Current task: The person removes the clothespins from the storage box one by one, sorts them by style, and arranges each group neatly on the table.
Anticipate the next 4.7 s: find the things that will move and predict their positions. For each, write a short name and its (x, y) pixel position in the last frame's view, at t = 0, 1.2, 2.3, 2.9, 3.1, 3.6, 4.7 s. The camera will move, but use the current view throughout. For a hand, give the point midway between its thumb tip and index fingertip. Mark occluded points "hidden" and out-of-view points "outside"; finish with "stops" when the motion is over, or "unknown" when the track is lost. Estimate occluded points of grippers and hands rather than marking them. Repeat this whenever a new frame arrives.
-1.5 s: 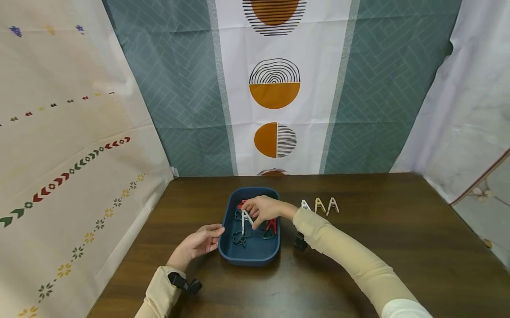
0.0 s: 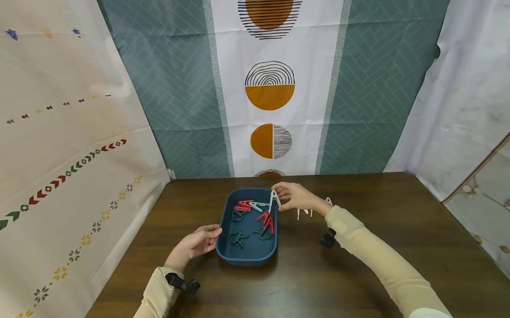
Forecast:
light gray clothespin: (275, 199) (306, 207) (322, 202) (331, 201) (335, 200) (340, 204) (342, 205)
right hand: (273, 199) (304, 209) (321, 202) (330, 200) (334, 200) (338, 204) (341, 204)

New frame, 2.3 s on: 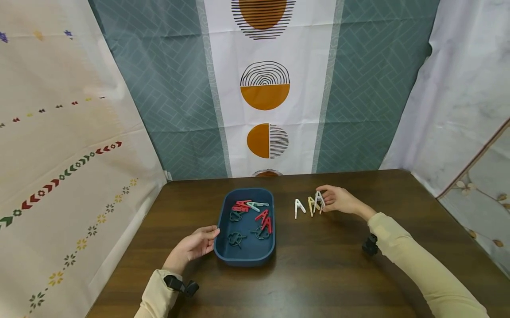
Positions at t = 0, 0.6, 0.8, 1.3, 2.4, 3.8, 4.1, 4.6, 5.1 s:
light gray clothespin: (319, 201) (328, 199) (332, 199) (337, 202) stops
right hand: (318, 200) (327, 198) (331, 198) (335, 202) (338, 202) (300, 188) (288, 189) (269, 194) (255, 200)

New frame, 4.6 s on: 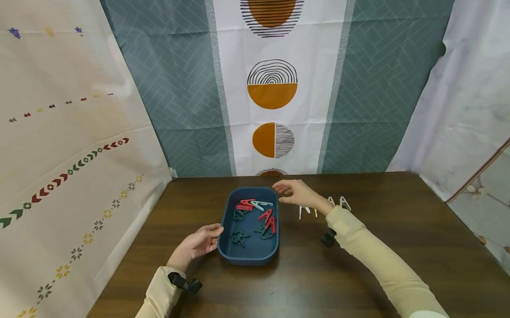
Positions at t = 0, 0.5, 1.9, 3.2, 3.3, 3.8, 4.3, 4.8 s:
mint green clothespin: (260, 204) (260, 204) (253, 206) (252, 211) (250, 210) (249, 222) (249, 221) (256, 214)
right hand: (274, 194) (259, 199) (247, 205) (247, 207) (246, 207) (243, 221) (244, 222) (251, 214)

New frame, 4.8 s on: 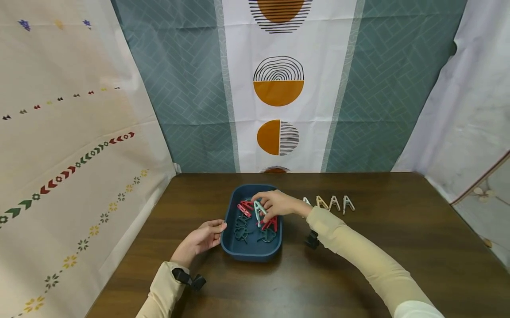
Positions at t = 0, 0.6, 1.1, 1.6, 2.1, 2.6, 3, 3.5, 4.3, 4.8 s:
mint green clothespin: (260, 210) (280, 196) (299, 198) (317, 200) (336, 201) (351, 196) (362, 201) stops
right hand: (254, 211) (276, 197) (295, 198) (313, 200) (334, 200) (348, 197) (359, 201) (358, 204) (357, 191) (349, 187)

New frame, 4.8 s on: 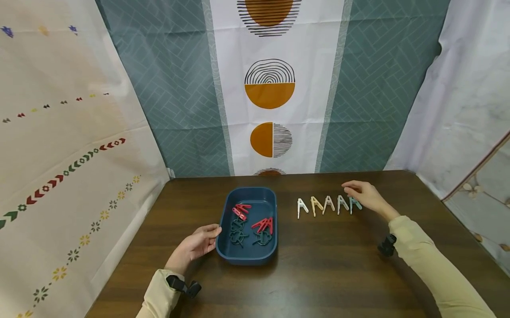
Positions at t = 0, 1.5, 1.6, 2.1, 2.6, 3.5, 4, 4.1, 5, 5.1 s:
red clothespin: (243, 208) (243, 208) (243, 208) (243, 208) (243, 208) (243, 208) (244, 207) (245, 206) (252, 201) (253, 202)
right hand: (343, 187) (288, 195) (284, 196) (268, 197) (253, 201) (241, 209) (241, 209) (242, 208) (251, 202) (251, 203)

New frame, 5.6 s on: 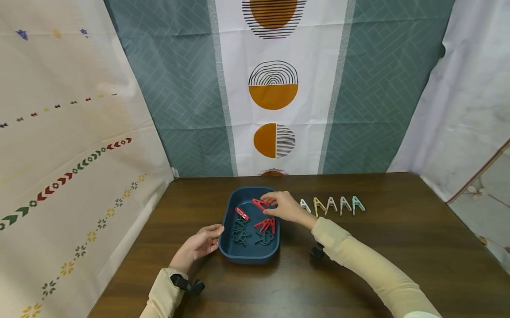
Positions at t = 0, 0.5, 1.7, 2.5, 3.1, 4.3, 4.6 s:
red clothespin: (261, 204) (271, 202) (297, 211) (310, 225) (309, 231) stops
right hand: (259, 206) (270, 205) (295, 215) (308, 228) (306, 234) (294, 217) (284, 212)

